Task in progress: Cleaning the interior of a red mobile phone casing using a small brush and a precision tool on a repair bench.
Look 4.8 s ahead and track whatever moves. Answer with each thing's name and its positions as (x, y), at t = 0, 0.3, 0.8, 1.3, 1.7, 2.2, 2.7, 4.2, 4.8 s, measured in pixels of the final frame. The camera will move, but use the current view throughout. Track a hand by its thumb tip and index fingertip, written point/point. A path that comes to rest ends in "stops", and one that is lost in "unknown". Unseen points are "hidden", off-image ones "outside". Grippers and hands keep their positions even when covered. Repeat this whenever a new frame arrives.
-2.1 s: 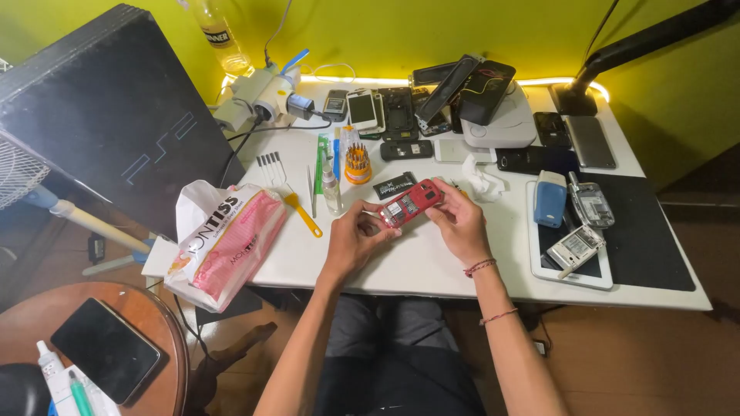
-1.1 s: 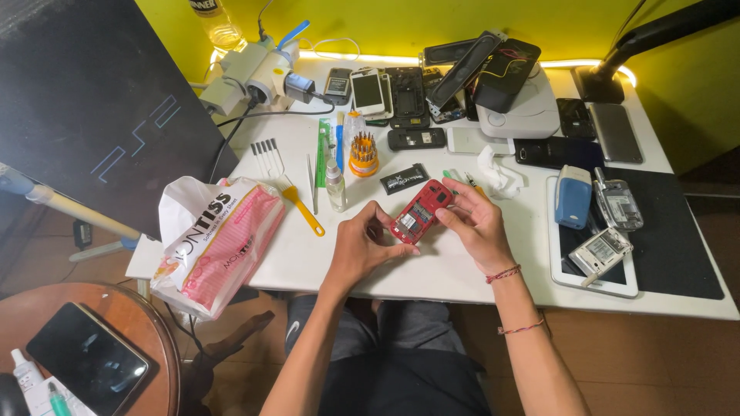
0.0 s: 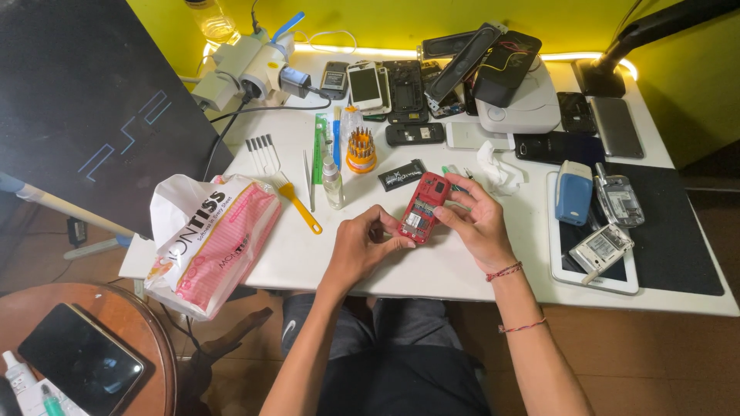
red mobile phone casing: (423, 208) (423, 208) (422, 209) (414, 207) (406, 211) (415, 213) (415, 214) (409, 212) (409, 212)
red and orange precision screwdriver: (487, 197) (487, 197) (487, 197) (487, 197) (487, 197) (487, 197) (502, 187) (415, 213) (397, 205)
left hand: (418, 244)/(397, 230) (417, 244)/(397, 231) (417, 249)/(398, 232) (403, 233)/(396, 209) (389, 229)/(386, 186) (399, 232)/(390, 199) (400, 231)/(392, 206) (411, 226)/(409, 215) (407, 227)/(402, 218)
right hand: (437, 210)/(449, 176) (438, 211)/(449, 175) (436, 213)/(450, 178) (421, 203)/(418, 174) (414, 200)/(393, 192) (487, 203)/(494, 190) (501, 198)/(503, 187) (418, 233)/(420, 218) (413, 211)/(413, 198)

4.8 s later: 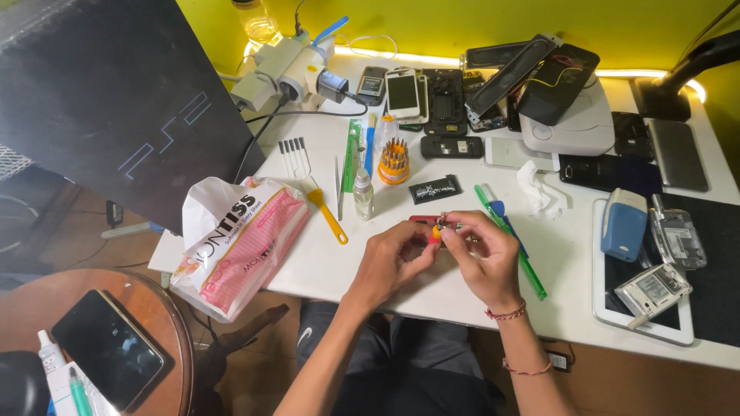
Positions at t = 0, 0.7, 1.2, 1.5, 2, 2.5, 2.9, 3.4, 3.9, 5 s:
red and orange precision screwdriver: (437, 233) (423, 224) (418, 221) (427, 221) (498, 221) (479, 223) (458, 223) (444, 220) (452, 222) (454, 223)
left hand: (437, 247)/(433, 237) (421, 233)/(421, 225) (418, 228)/(415, 218) (421, 227)/(421, 216) (364, 220)/(379, 214) (362, 222)/(375, 216) (365, 221)/(376, 218) (411, 238)/(412, 215) (425, 252)/(420, 224) (424, 244)/(421, 217)
right hand: (445, 231)/(447, 217) (437, 211)/(434, 206) (429, 242)/(428, 223) (431, 242)/(431, 221) (523, 219)/(511, 212) (492, 217)/(485, 216) (457, 222)/(462, 216) (444, 222)/(453, 220) (461, 224)/(460, 203) (465, 223)/(465, 208)

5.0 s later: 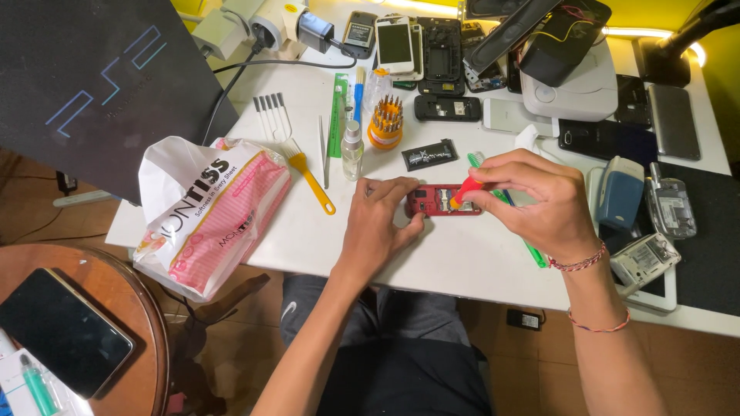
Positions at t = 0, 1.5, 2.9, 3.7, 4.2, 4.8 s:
red mobile phone casing: (444, 200) (448, 199) (446, 183) stops
red and orange precision screwdriver: (466, 192) (472, 191) (472, 171) (466, 171) stops
left hand: (421, 214)/(418, 184) (422, 213)/(421, 182) (428, 199)/(417, 170) (393, 199)/(402, 188) (390, 200)/(405, 188) (390, 201)/(411, 187)
right hand: (472, 191)/(473, 174) (475, 190)/(481, 181) (469, 175)/(475, 161) (471, 178)/(474, 161) (466, 175)/(473, 158) (469, 169)/(472, 146)

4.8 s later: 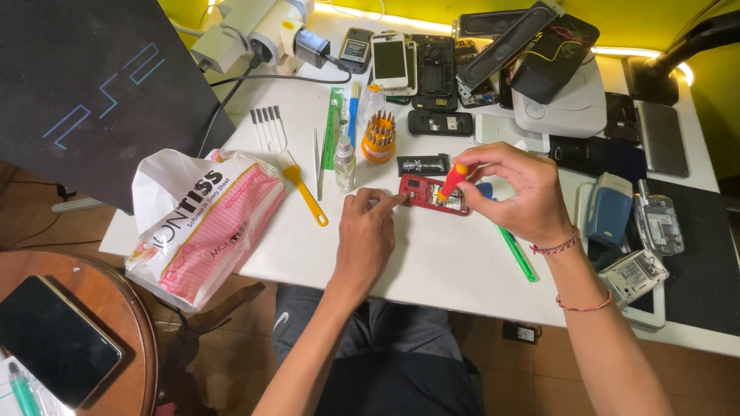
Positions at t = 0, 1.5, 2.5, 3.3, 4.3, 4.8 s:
right hand: (456, 185)/(459, 163) (444, 185)/(455, 168) (448, 189)/(453, 167) (448, 188)/(453, 169) (439, 193)/(452, 172) (460, 187)/(468, 159)

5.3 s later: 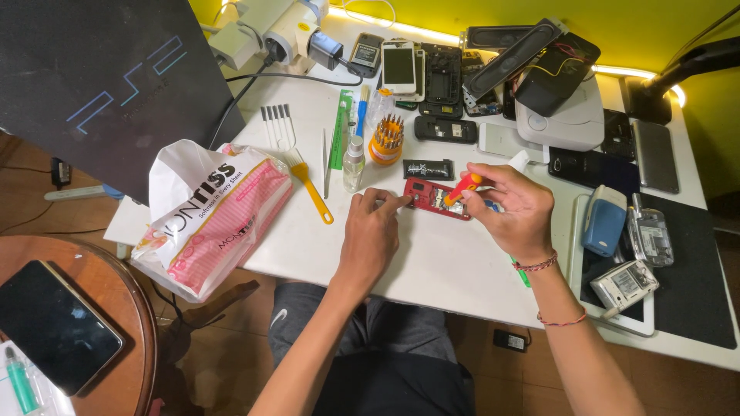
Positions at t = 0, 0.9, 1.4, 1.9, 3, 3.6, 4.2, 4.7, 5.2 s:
red and orange precision screwdriver: (461, 188) (457, 190) (457, 193) (455, 191) (505, 189) (493, 183) (498, 181) (497, 181) (506, 181)
left hand: (387, 215)/(406, 200) (385, 216)/(406, 200) (386, 216)/(406, 201) (386, 217)/(406, 201) (386, 217)/(407, 202) (387, 215)/(406, 200) (386, 217)/(407, 202) (386, 215)/(407, 201) (444, 207)/(448, 198)
right hand: (464, 194)/(473, 167) (461, 196)/(465, 173) (453, 204)/(463, 176) (453, 196)/(461, 174) (504, 198)/(520, 172) (492, 189)/(511, 166) (498, 182)/(520, 158) (500, 178)/(522, 157) (511, 178)/(532, 159)

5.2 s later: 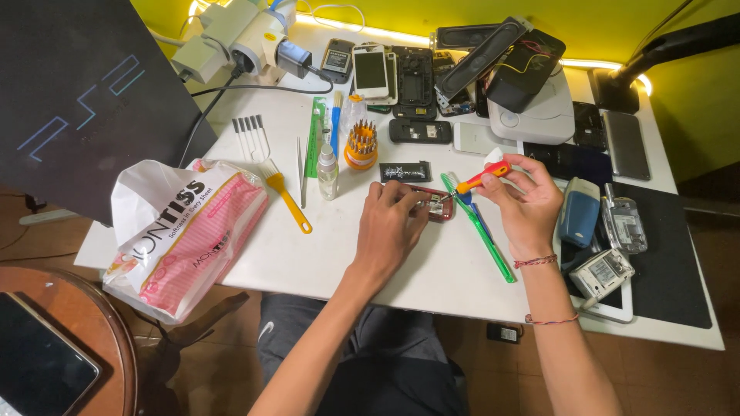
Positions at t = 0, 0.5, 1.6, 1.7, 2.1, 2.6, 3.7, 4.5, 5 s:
red and orange precision screwdriver: (480, 179) (485, 181) (480, 198) (476, 201) (476, 201) (471, 201) (468, 199) (473, 199) (472, 203)
left hand: (421, 208)/(425, 200) (431, 207)/(431, 201) (402, 214)/(411, 209) stops
right hand: (484, 176)/(504, 156) (492, 177)/(513, 158) (479, 206)/(495, 181) (475, 207)/(489, 182) (471, 199)/(482, 181) (463, 209)/(476, 185) (468, 196)/(477, 183) (468, 200)/(479, 179) (469, 202)/(474, 185)

